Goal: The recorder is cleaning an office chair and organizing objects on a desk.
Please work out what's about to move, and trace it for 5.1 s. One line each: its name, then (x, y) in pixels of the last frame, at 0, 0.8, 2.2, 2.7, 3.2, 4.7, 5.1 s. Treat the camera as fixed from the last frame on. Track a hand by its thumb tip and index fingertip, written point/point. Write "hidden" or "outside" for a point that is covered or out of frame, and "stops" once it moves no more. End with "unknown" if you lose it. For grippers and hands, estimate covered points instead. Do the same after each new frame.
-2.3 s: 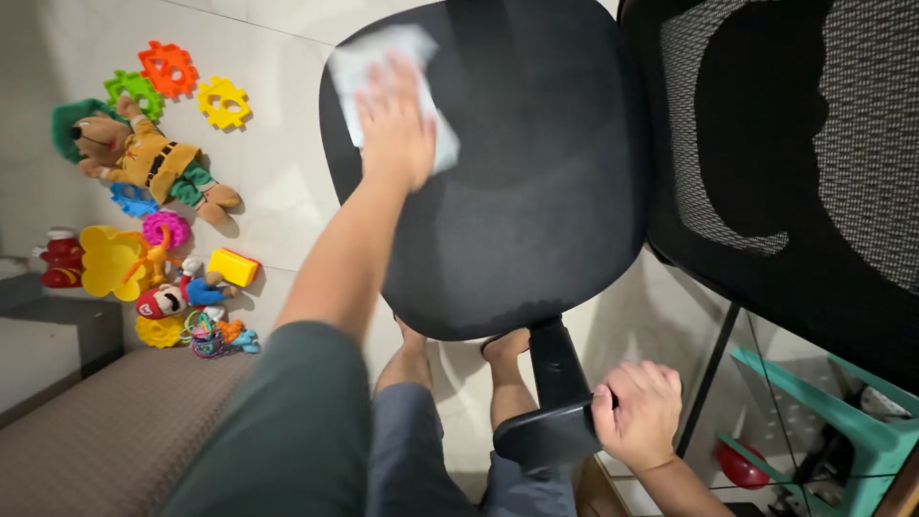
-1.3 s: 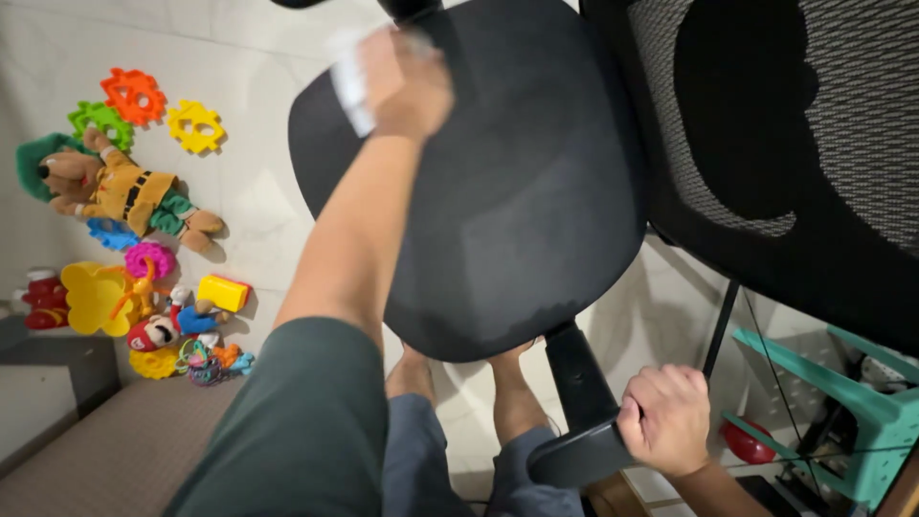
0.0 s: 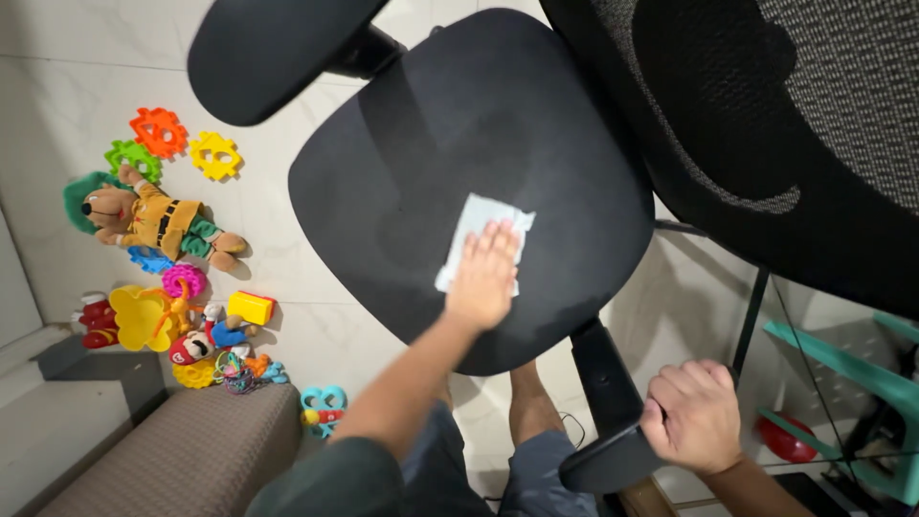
white cleaning wipe: (484, 233) (602, 314) (588, 311) (550, 357) (614, 377) (624, 336) (650, 284)
black mesh-back office chair: (517, 187) (574, 249) (570, 254) (573, 258) (585, 244) (581, 230) (593, 232)
left hand: (513, 272)/(513, 231) (617, 326)/(609, 316) (575, 329)/(578, 325) (557, 344)/(564, 345) (576, 360)/(601, 337) (684, 453)/(666, 372) (689, 450)/(671, 381)
right hand: (647, 400)/(656, 401) (654, 401)/(665, 399) (649, 404)/(662, 409) (659, 402)/(671, 410) (681, 388)/(658, 366) (656, 407)/(635, 361) (664, 273)/(653, 269)

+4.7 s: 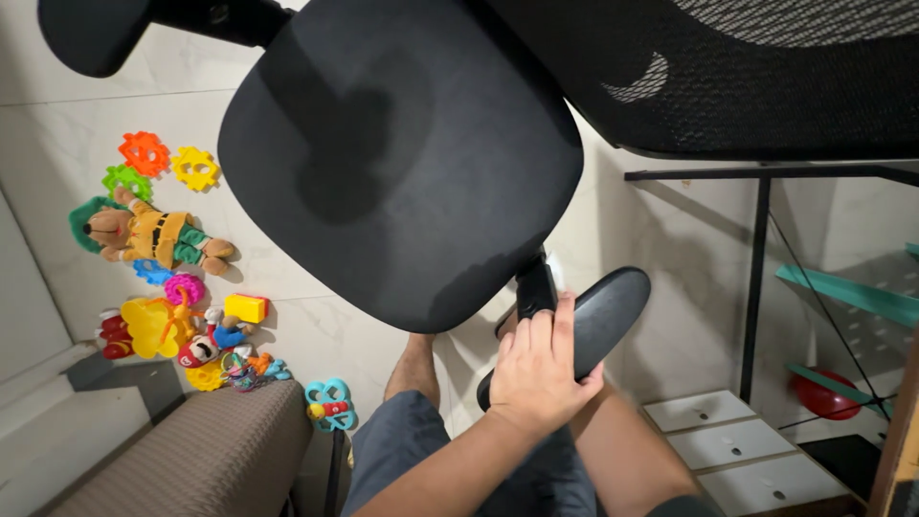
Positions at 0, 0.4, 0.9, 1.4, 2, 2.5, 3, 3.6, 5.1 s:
white cleaning wipe: (554, 273) (589, 223) (628, 223) (379, 127) (324, 194) (331, 165) (337, 137) (95, 232) (307, 217)
black mesh-back office chair: (445, 151) (450, 149) (413, 206) (379, 214) (359, 197) (362, 189) (355, 197) (326, 234) (314, 192)
left hand: (597, 371)/(565, 288) (599, 366)/(566, 295) (523, 376)/(528, 343) (263, 195)/(171, 114) (265, 243)/(175, 180) (271, 271)/(176, 222) (263, 258)/(172, 205) (78, 249)/(98, 212) (310, 226)/(320, 222)
right hand: (593, 341)/(566, 296) (600, 210)/(590, 208) (631, 206)/(631, 205) (370, 140)/(369, 137) (297, 195)/(287, 188) (302, 222)/(300, 221) (337, 119)/(333, 126) (76, 201)/(72, 214) (172, 238)/(174, 235)

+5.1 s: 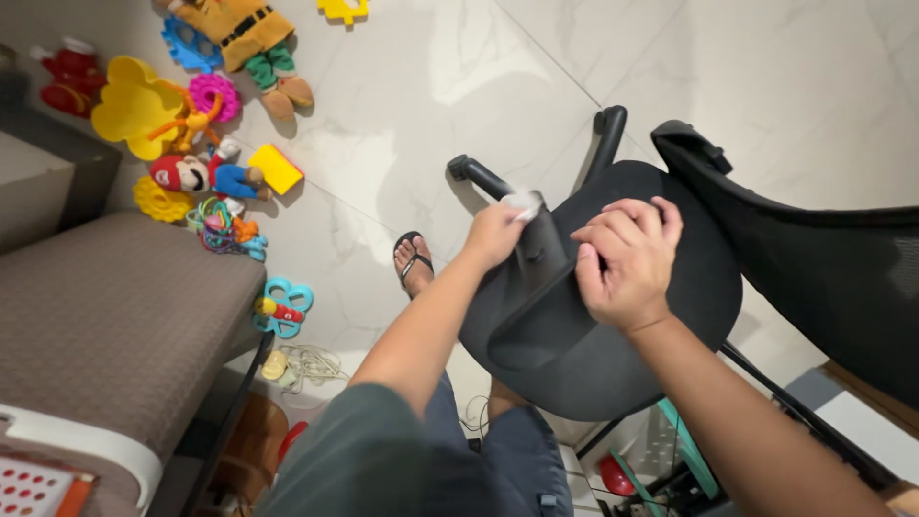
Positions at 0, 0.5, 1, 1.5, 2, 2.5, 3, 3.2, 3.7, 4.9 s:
white cleaning wipe: (523, 205) (511, 197) (547, 226) (548, 224) (530, 357) (573, 415) (796, 284) (682, 218) (731, 182) (806, 461)
black mesh-back office chair: (682, 280) (694, 291) (692, 296) (694, 299) (653, 350) (720, 356) (724, 367) (740, 351) (753, 349) (699, 342)
left hand: (525, 219)/(527, 217) (534, 221)/(530, 225) (557, 244)/(572, 238) (546, 242)/(554, 231) (546, 294)/(538, 284) (581, 374)/(585, 388) (611, 262)/(607, 227) (612, 280)/(603, 230) (633, 288)/(630, 225) (621, 278)/(644, 228)
right hand: (582, 246)/(579, 241) (584, 248)/(578, 240) (590, 239)/(584, 230) (578, 236)/(573, 225) (635, 197)/(630, 190) (621, 359)/(551, 353) (718, 296)/(758, 262) (616, 271)/(628, 221) (663, 194)/(671, 160) (763, 467)/(781, 449)

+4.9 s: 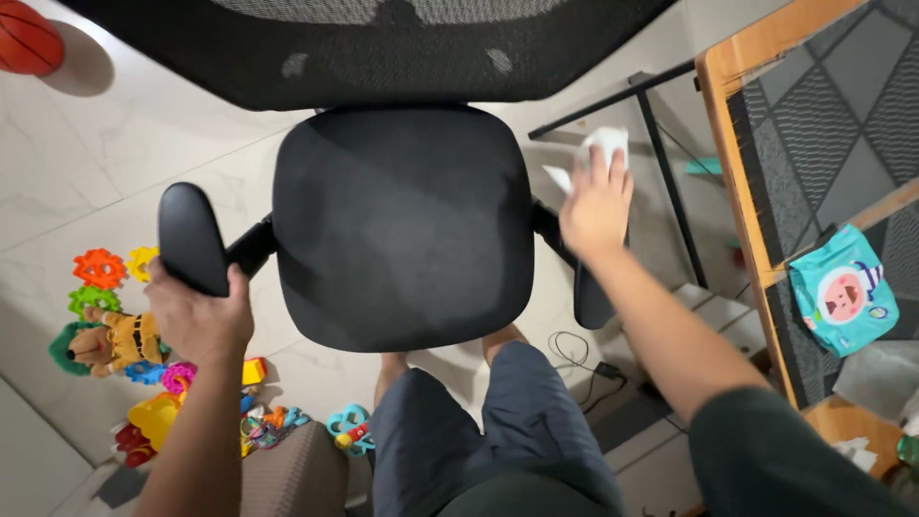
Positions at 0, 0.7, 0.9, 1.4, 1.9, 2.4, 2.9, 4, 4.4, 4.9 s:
white cleaning wipe: (596, 152) (594, 402) (570, 413) (357, 347) outside (189, 289) (293, 360) (349, 181) outside (333, 126)
black mesh-back office chair: (402, 201) (397, 230) (395, 241) (317, 364) (251, 384) (286, 370) (321, 351) (254, 100) (285, 81) (342, 38)
left hand: (232, 274)/(153, 264) (276, 365)/(164, 322) (291, 424)/(202, 368) outside outside outside outside outside (55, 351)/outside (52, 356)/outside
right hand: (575, 199)/(575, 168) (614, 392)/(605, 387) (604, 403)/(587, 389) (353, 385)/(340, 332) outside (132, 307)/(102, 293) (266, 408)/(261, 364) (329, 165)/(303, 177) outside (314, 129)/(288, 140)

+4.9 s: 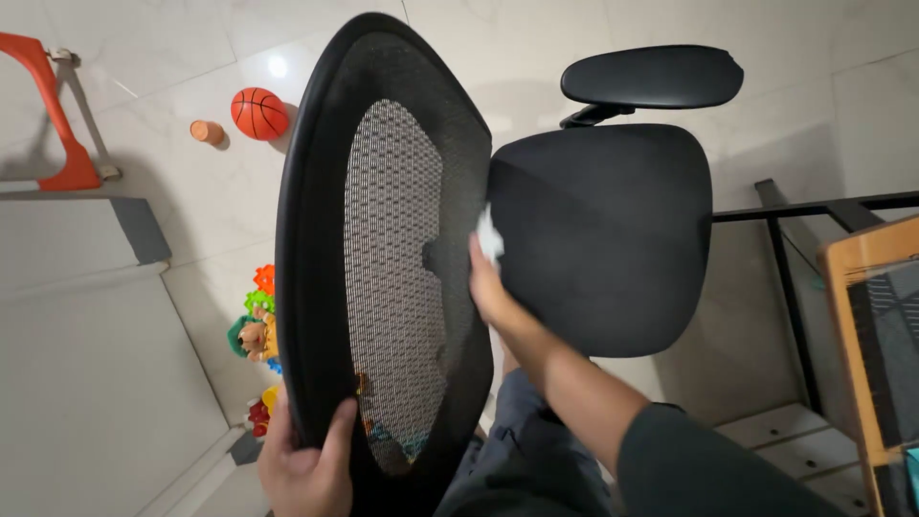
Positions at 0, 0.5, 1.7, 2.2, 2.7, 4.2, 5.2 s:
white cleaning wipe: (490, 236) (417, 269) (237, 516) (183, 437) (167, 271) (434, 233) (253, 445)
black mesh-back office chair: (538, 237) (550, 242) (483, 293) (483, 293) (459, 313) (384, 306) (376, 377)
left hand: (348, 408)/(301, 374) (343, 395)/(316, 372) (187, 462)/(268, 404) (44, 433)/(146, 406) (161, 282)/(173, 263) (445, 261)/(445, 232) (300, 408)/(306, 399)
right hand: (478, 240)/(453, 238) (411, 339)/(394, 288) (218, 515)/(190, 397) (248, 398)/(262, 375) (312, 221)/(341, 134) (308, 427)/(344, 321) outside/(182, 515)

